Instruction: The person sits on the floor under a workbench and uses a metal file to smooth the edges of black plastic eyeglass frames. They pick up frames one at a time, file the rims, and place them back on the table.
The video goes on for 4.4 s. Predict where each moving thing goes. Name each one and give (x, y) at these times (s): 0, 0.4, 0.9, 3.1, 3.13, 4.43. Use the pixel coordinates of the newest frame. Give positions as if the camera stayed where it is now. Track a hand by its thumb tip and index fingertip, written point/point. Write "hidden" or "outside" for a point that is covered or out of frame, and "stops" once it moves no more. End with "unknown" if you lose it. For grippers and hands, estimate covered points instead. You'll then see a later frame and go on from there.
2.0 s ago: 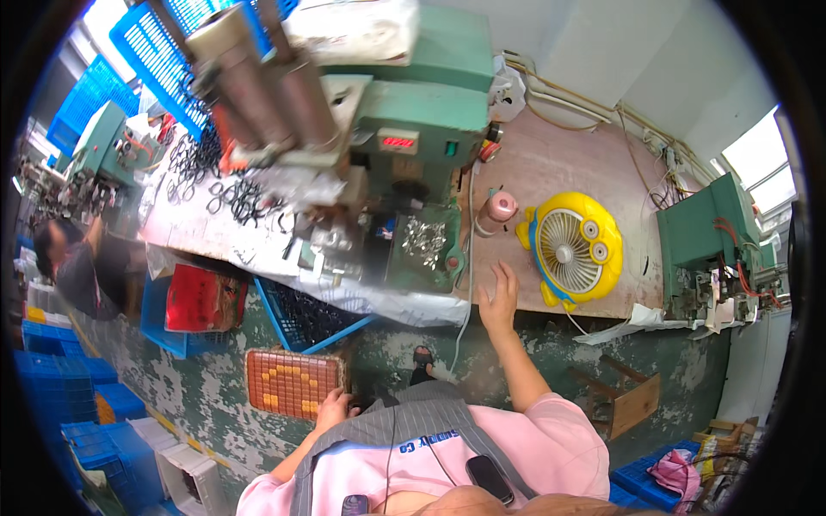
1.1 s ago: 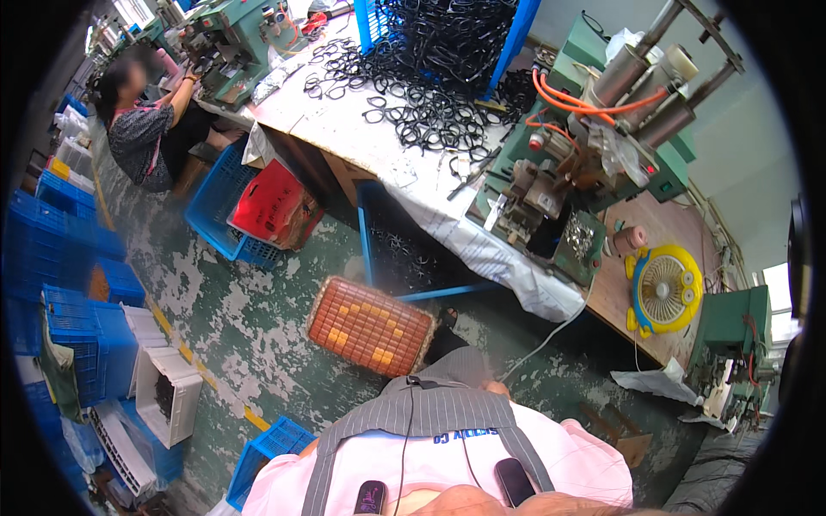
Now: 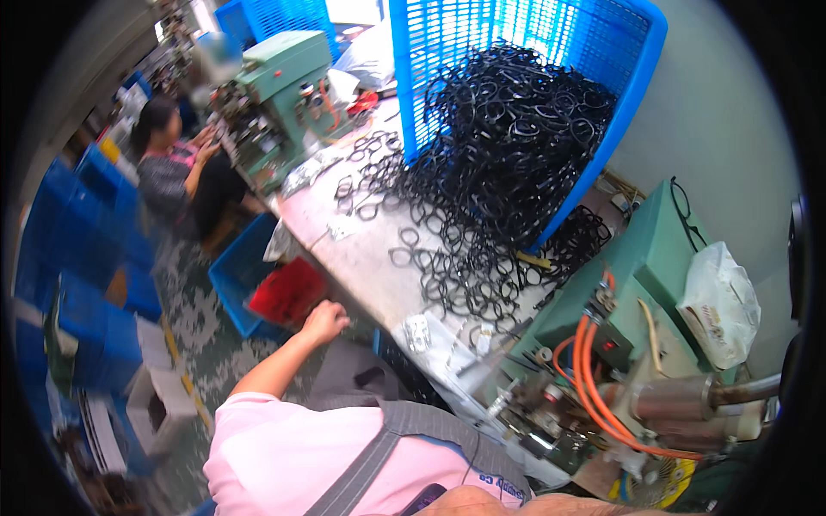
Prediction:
silver pill blister pack: (417, 333) (409, 332) (400, 317) hidden hidden hidden
small silver blister strip: (339, 231) (352, 224) (368, 289) hidden hidden hidden
left hand: (347, 321)/(341, 318) (351, 234)/(347, 221) (378, 307)/(380, 304) (330, 384)/(327, 362) (329, 385)/(326, 362) (249, 407)/(243, 392)
right hand: (460, 434)/(460, 430) (417, 329)/(429, 312) (404, 315)/(409, 315) (399, 427)/(405, 425) (398, 429)/(403, 426) (492, 338)/(493, 335)

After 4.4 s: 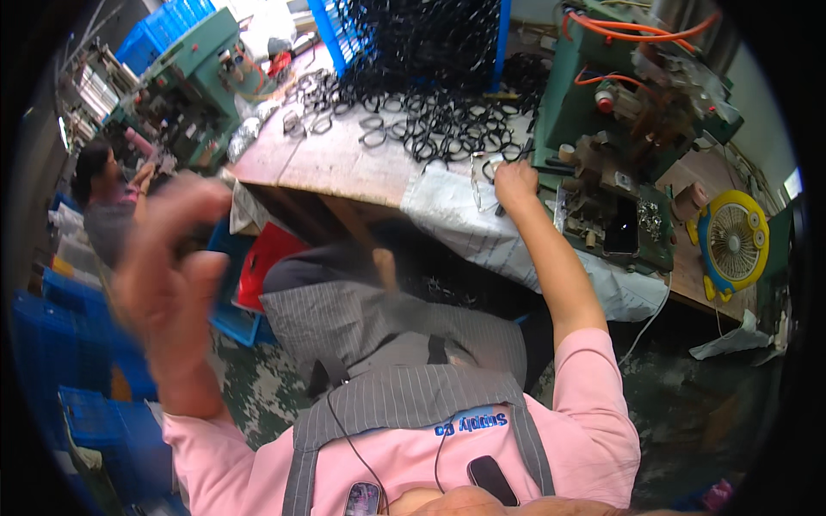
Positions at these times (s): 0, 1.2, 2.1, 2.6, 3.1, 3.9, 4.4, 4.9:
yellow ointment tube: (497, 169) (408, 229) (410, 291) (408, 288) (420, 271) (410, 275) (412, 282) (400, 285)
small white tube cap: hidden (375, 229) (383, 290) (359, 280) (269, 276) stops
left hand: (233, 262)/(215, 218) (374, 236)/(371, 227) (382, 293)/(377, 289) (353, 271)/(353, 289) (265, 270)/(270, 282) stops
right hand: (505, 177)/(505, 177) (384, 222)/(386, 222) (392, 288)/(392, 289) (387, 283)/(390, 284) (403, 266)/(405, 265) (405, 269)/(404, 266) (408, 272)/(407, 269) (403, 281)/(401, 270)

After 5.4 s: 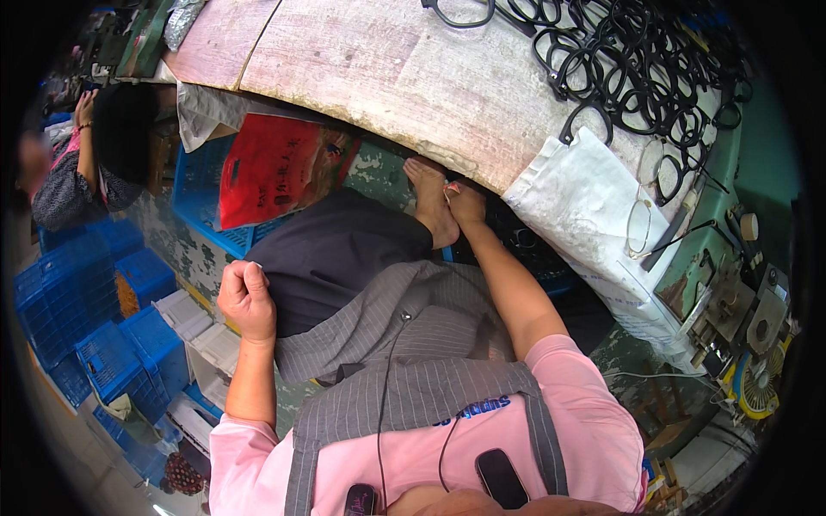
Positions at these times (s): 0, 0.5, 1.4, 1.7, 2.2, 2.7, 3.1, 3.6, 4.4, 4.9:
yellow ointment tube: (450, 191) (449, 187) (451, 185) (450, 183) (453, 182) (457, 199) (457, 220) (434, 220) (442, 233) (430, 246)
right hand: (442, 189)/(450, 186) (440, 184)/(448, 184) (443, 179)/(450, 184) (444, 178)/(452, 181) (444, 175)/(453, 177) (450, 185)/(446, 189) (457, 201)/(453, 203) (431, 241)/(433, 235) (434, 240)/(434, 243) (432, 246)/(436, 251)

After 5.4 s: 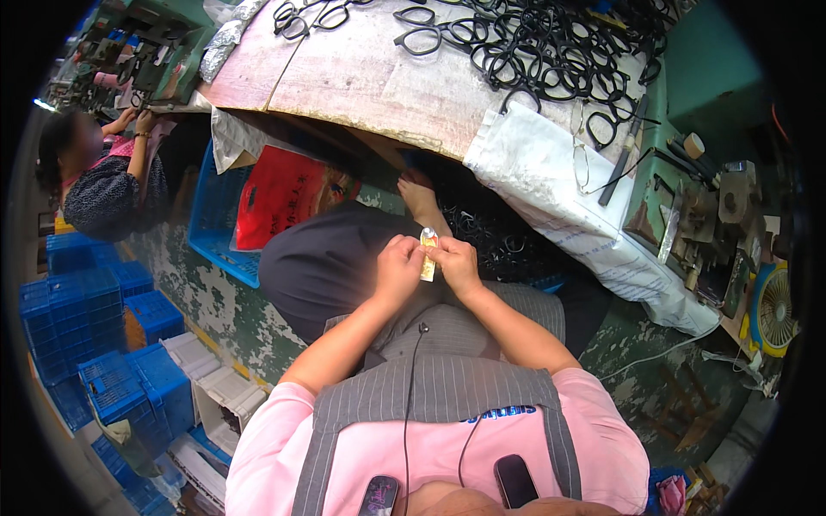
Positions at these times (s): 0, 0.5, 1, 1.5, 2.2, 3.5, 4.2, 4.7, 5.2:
yellow ointment tube: (429, 254) (426, 263) (427, 266) (427, 268) (425, 273) (439, 198) (440, 196) (441, 195) (459, 207)
left hand: (421, 247)/(417, 250) (423, 246)/(424, 249) (422, 247)/(420, 248) (423, 247)/(424, 238) (421, 252)/(422, 245) (277, 238)/(277, 236) (278, 239)/(279, 236) unknown
right hand: (426, 248)/(435, 254) (429, 245)/(433, 247) (430, 249)/(434, 250) (429, 249)/(432, 243) (427, 254)/(432, 251) (443, 189)/(445, 174) unknown

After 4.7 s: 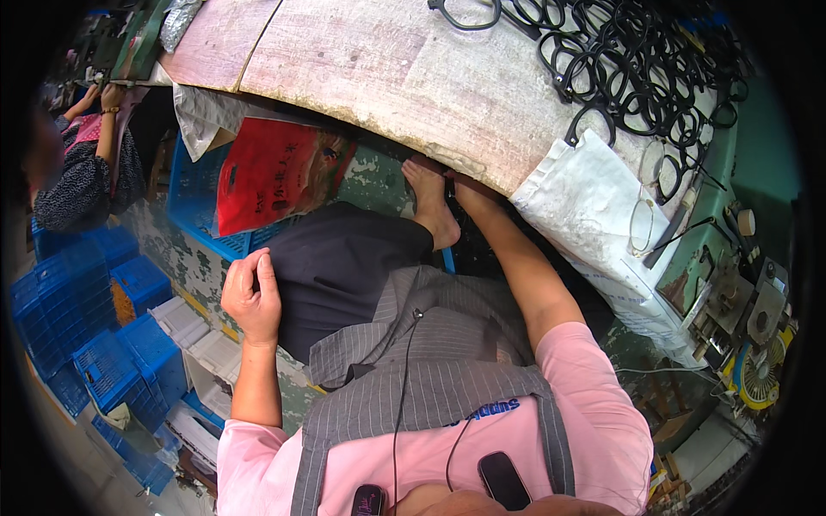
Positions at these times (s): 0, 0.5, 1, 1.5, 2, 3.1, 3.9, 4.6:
yellow ointment tube: (450, 177) (470, 194) (459, 192) hidden hidden hidden hidden (534, 310)
right hand: (452, 166)/(455, 148) (469, 195)/(470, 192) (462, 194)/(463, 192) (431, 186)/(425, 170) (432, 187)/(432, 174) (450, 213)/(450, 209) (450, 213)/(450, 207) (532, 312)/(535, 311)

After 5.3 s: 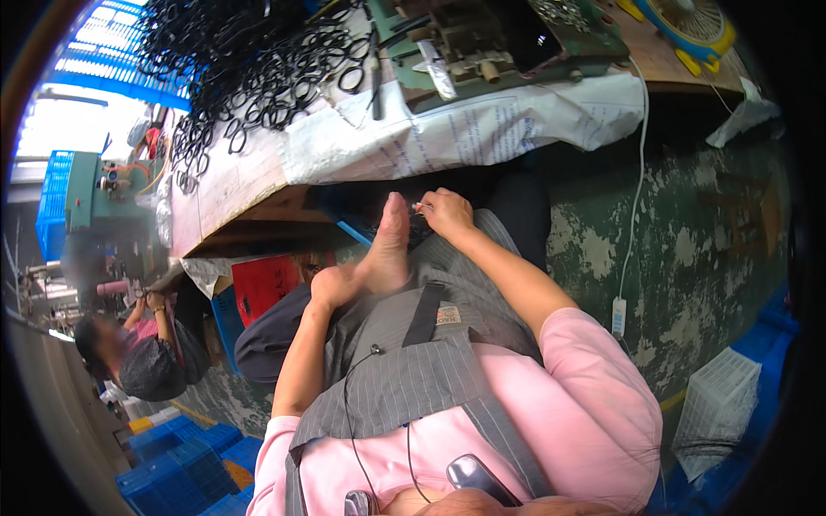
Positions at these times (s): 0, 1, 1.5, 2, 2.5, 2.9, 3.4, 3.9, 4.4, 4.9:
yellow ointment tube: (419, 206) (398, 204) (397, 201) (397, 198) (404, 200) (403, 200) (402, 199) (401, 198) hidden hidden
left hand: (368, 269)/(352, 279) (369, 273)/(351, 279) (378, 274)/(357, 279) (380, 273)/(359, 277) (382, 274)/(361, 276) stops
right hand: (422, 206)/(426, 205) (404, 207)/(404, 203) (398, 206)/(397, 203) (402, 195)/(402, 195) (406, 198)/(408, 194) (402, 197)/(406, 194) (396, 199)/(398, 196) (404, 195)/(409, 193) (399, 199)/(401, 196) (400, 199)/(401, 196)

